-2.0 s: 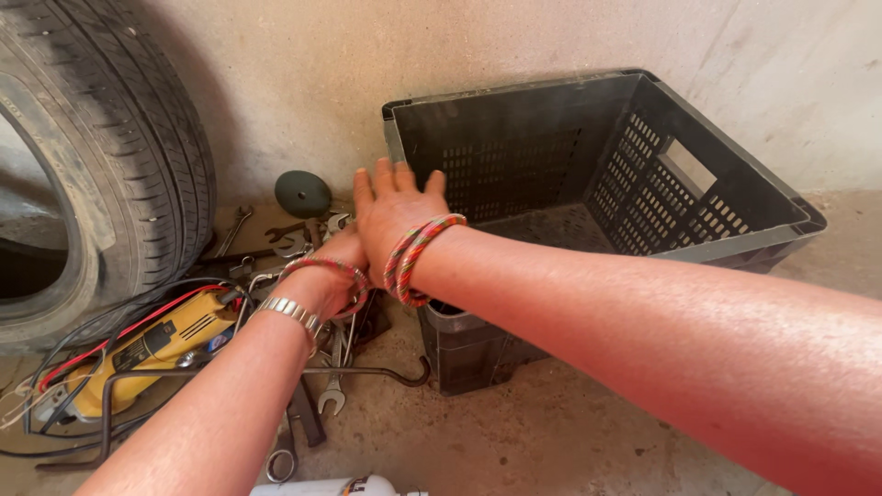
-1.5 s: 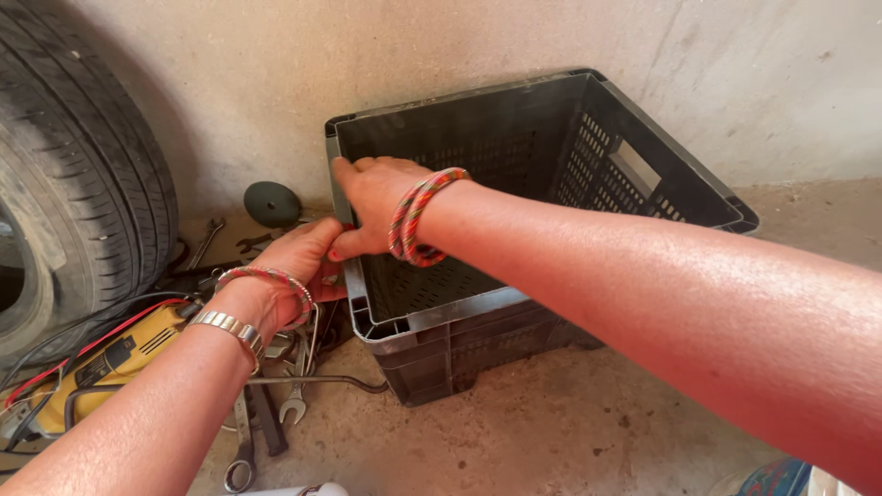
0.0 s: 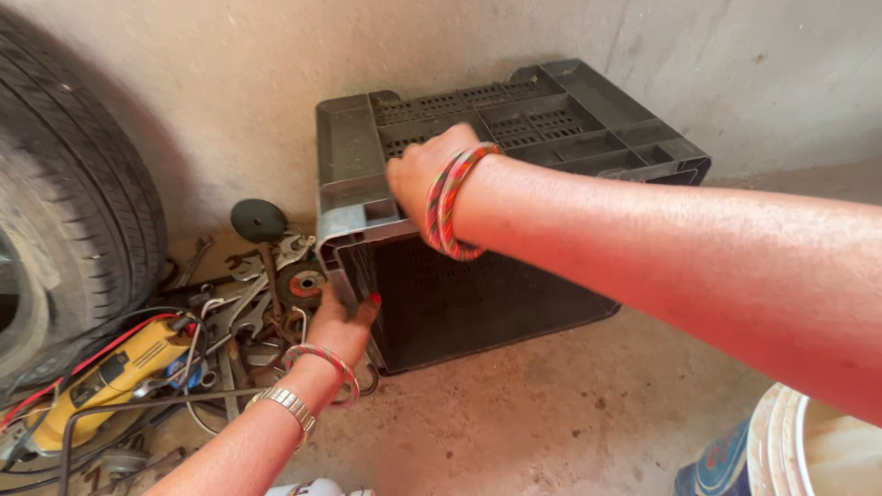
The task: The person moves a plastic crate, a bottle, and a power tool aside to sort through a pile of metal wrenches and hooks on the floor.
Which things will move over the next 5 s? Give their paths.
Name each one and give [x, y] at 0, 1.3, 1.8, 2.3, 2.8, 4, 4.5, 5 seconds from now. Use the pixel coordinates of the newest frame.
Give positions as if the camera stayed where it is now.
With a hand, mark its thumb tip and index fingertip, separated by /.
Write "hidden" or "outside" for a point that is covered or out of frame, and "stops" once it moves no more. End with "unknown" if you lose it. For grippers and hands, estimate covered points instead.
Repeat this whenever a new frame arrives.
black plastic crate: [496, 214] [525, 194] [508, 193] stops
left hand: [375, 300]/[356, 275] [368, 240]/[358, 212] [370, 243]/[356, 209] [367, 239]/[354, 214] [354, 227]/[327, 163] [342, 234]/[351, 165] [342, 242]/[352, 155] [369, 248]/[324, 146]
right hand: [465, 236]/[422, 189] [427, 196]/[420, 183] [436, 203]/[415, 178] [427, 203]/[408, 175] [400, 229]/[357, 178] [392, 205]/[359, 156] [399, 208]/[364, 153] [395, 229]/[348, 168]

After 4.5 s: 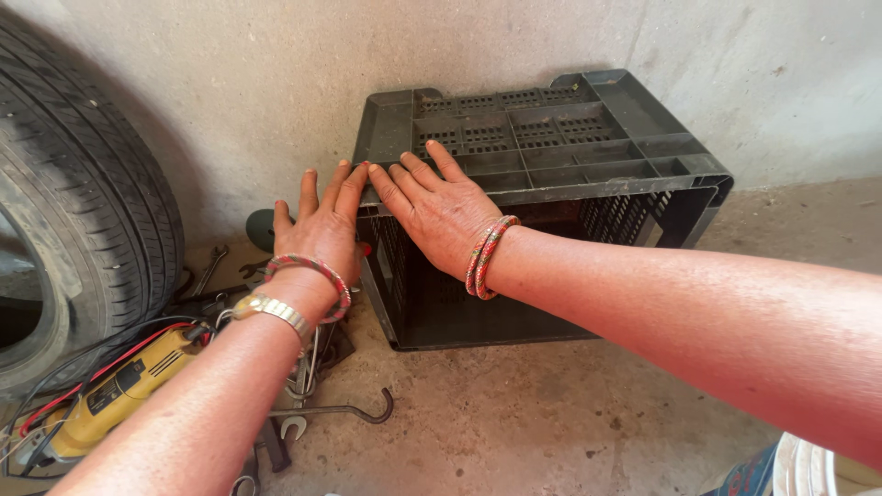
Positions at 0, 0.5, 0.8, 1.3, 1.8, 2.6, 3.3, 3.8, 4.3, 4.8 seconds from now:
black plastic crate: [526, 204] [495, 195] stops
white and blue bucket: [806, 470] [806, 470] [806, 470] [806, 470] outside outside [779, 366] stops
left hand: [354, 252]/[365, 164] [382, 258]/[337, 155] [427, 259]/[430, 157] [638, 353]/[589, 273] [831, 485]/[742, 399] [757, 291]/[699, 255] [526, 291]/[533, 267] [408, 281]/[389, 176] [393, 295]/[378, 185] [377, 295]/[367, 184]
right hand: [411, 217]/[377, 162] [408, 238]/[361, 177] [451, 265]/[428, 238] [677, 329]/[678, 338] [813, 373]/[797, 380] [804, 291]/[769, 301] [569, 272]/[573, 269] [473, 207]/[428, 159] [461, 208]/[428, 171] [465, 213]/[427, 170]

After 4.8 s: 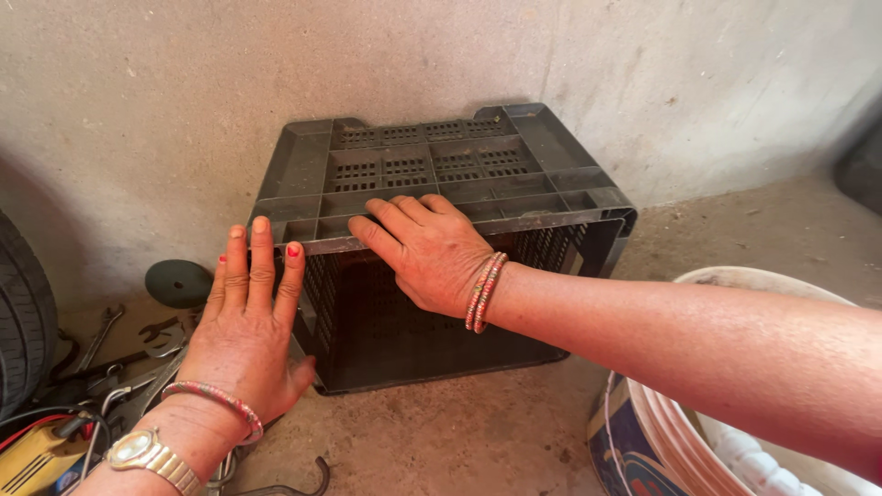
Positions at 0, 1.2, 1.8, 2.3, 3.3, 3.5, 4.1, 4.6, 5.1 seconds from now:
left hand: [311, 356]/[291, 238] [278, 328]/[271, 232] [71, 473]/[64, 342] outside/[1, 470] outside outside outside outside/[129, 444] [58, 295]/[9, 243]
right hand: [401, 262]/[357, 221] [377, 236]/[337, 198] [191, 422]/[78, 404] outside outside outside outside outside/[158, 446] [51, 414]/[148, 201]

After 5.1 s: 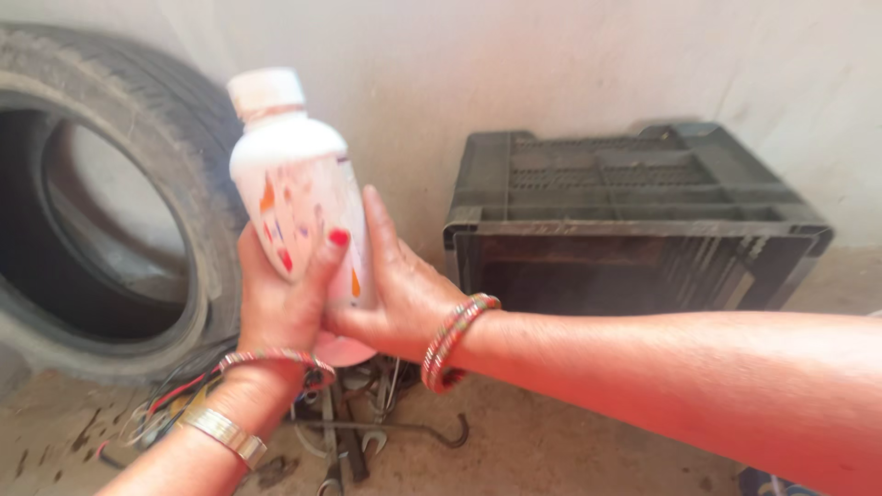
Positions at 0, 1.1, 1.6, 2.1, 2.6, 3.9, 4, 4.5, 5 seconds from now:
white plastic bottle with torn label: [300, 214] [451, 101] [515, 116] [521, 158] [516, 161] [516, 161] [516, 161] hidden hidden
left hand: [339, 234]/[304, 203] [444, 191]/[443, 187] [473, 181]/[458, 179] [478, 184]/[461, 177] [417, 185]/[398, 173] [227, 422]/[216, 340] [218, 428]/[209, 347] [201, 452]/[189, 375] [212, 453]/[193, 379]
right hand: [320, 313]/[383, 183] [437, 199]/[516, 101] [489, 166]/[574, 108] [505, 207]/[525, 111] [422, 217]/[427, 131] [258, 415]/[218, 361] [256, 419]/[212, 367] [258, 423]/[220, 374] [275, 393]/[242, 344]

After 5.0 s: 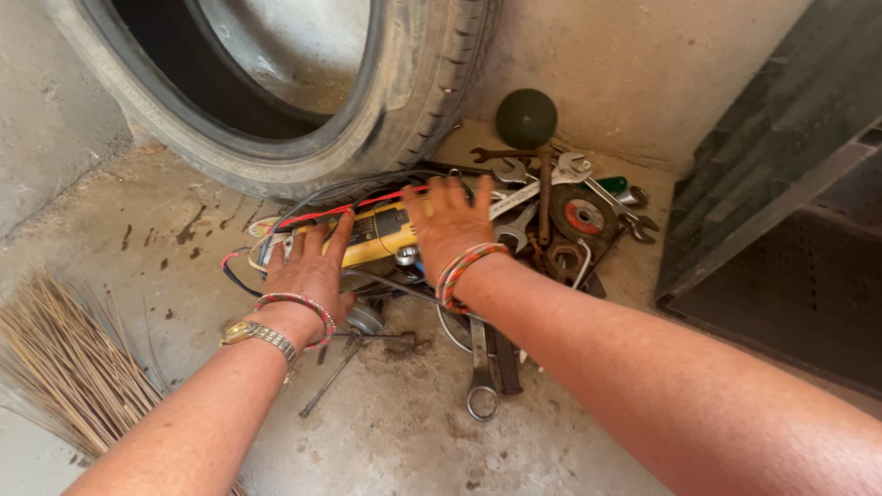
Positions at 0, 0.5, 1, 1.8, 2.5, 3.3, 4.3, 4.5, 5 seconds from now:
yellow angle grinder with cord: [365, 237] [367, 242] [371, 256] [360, 263] [326, 273] [309, 302] [674, 183] outside outside
left hand: [353, 304]/[345, 211] [362, 293]/[335, 211] [357, 293]/[336, 222] [339, 307]/[329, 268] [343, 319]/[351, 312] [317, 295]/[335, 310] [667, 323]/[589, 185] outside/[778, 134] outside
right hand: [443, 262]/[412, 187] [439, 259]/[418, 197] [449, 278]/[426, 228] [421, 288]/[409, 204] [372, 347]/[383, 242] [314, 398]/[345, 312] [701, 195]/[623, 190] outside/[799, 165] outside

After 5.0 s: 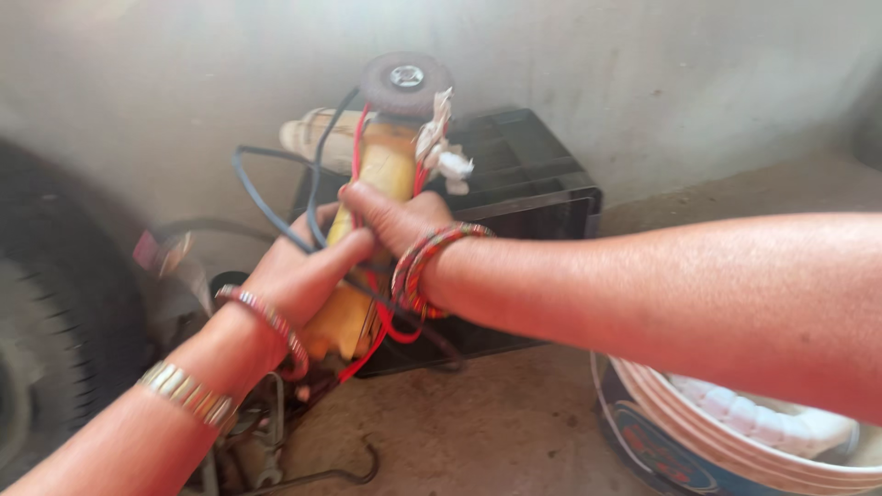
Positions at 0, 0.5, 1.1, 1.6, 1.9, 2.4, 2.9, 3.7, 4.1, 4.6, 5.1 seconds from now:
white plastic bottle with torn label: [338, 141] [338, 141] [338, 141] [338, 141] [338, 141] [338, 141] [338, 141] [338, 141] [338, 141] [304, 124] [307, 124]
yellow angle grinder with cord: [375, 214] [454, 168] [433, 169] [395, 179] [414, 175] [437, 167] [452, 167] [450, 151] stops
left hand: [373, 233]/[374, 215] [459, 162]/[449, 164] [437, 145]/[382, 139] [412, 165]/[327, 134] [389, 135]/[336, 132] [399, 155]/[347, 144] [374, 156]/[338, 141] [315, 220]/[279, 179] [311, 199]/[265, 161] [321, 177]/[286, 117] [333, 200]/[317, 136]
right hand: [348, 191]/[355, 217] [429, 148]/[452, 155] [416, 141]/[426, 153] [400, 154]/[408, 171] [408, 137]/[443, 144] [410, 150]/[455, 139] [422, 149]/[457, 143] [370, 196]/[369, 161] [373, 200]/[371, 166] [339, 186]/[338, 157] [346, 196]/[346, 168]

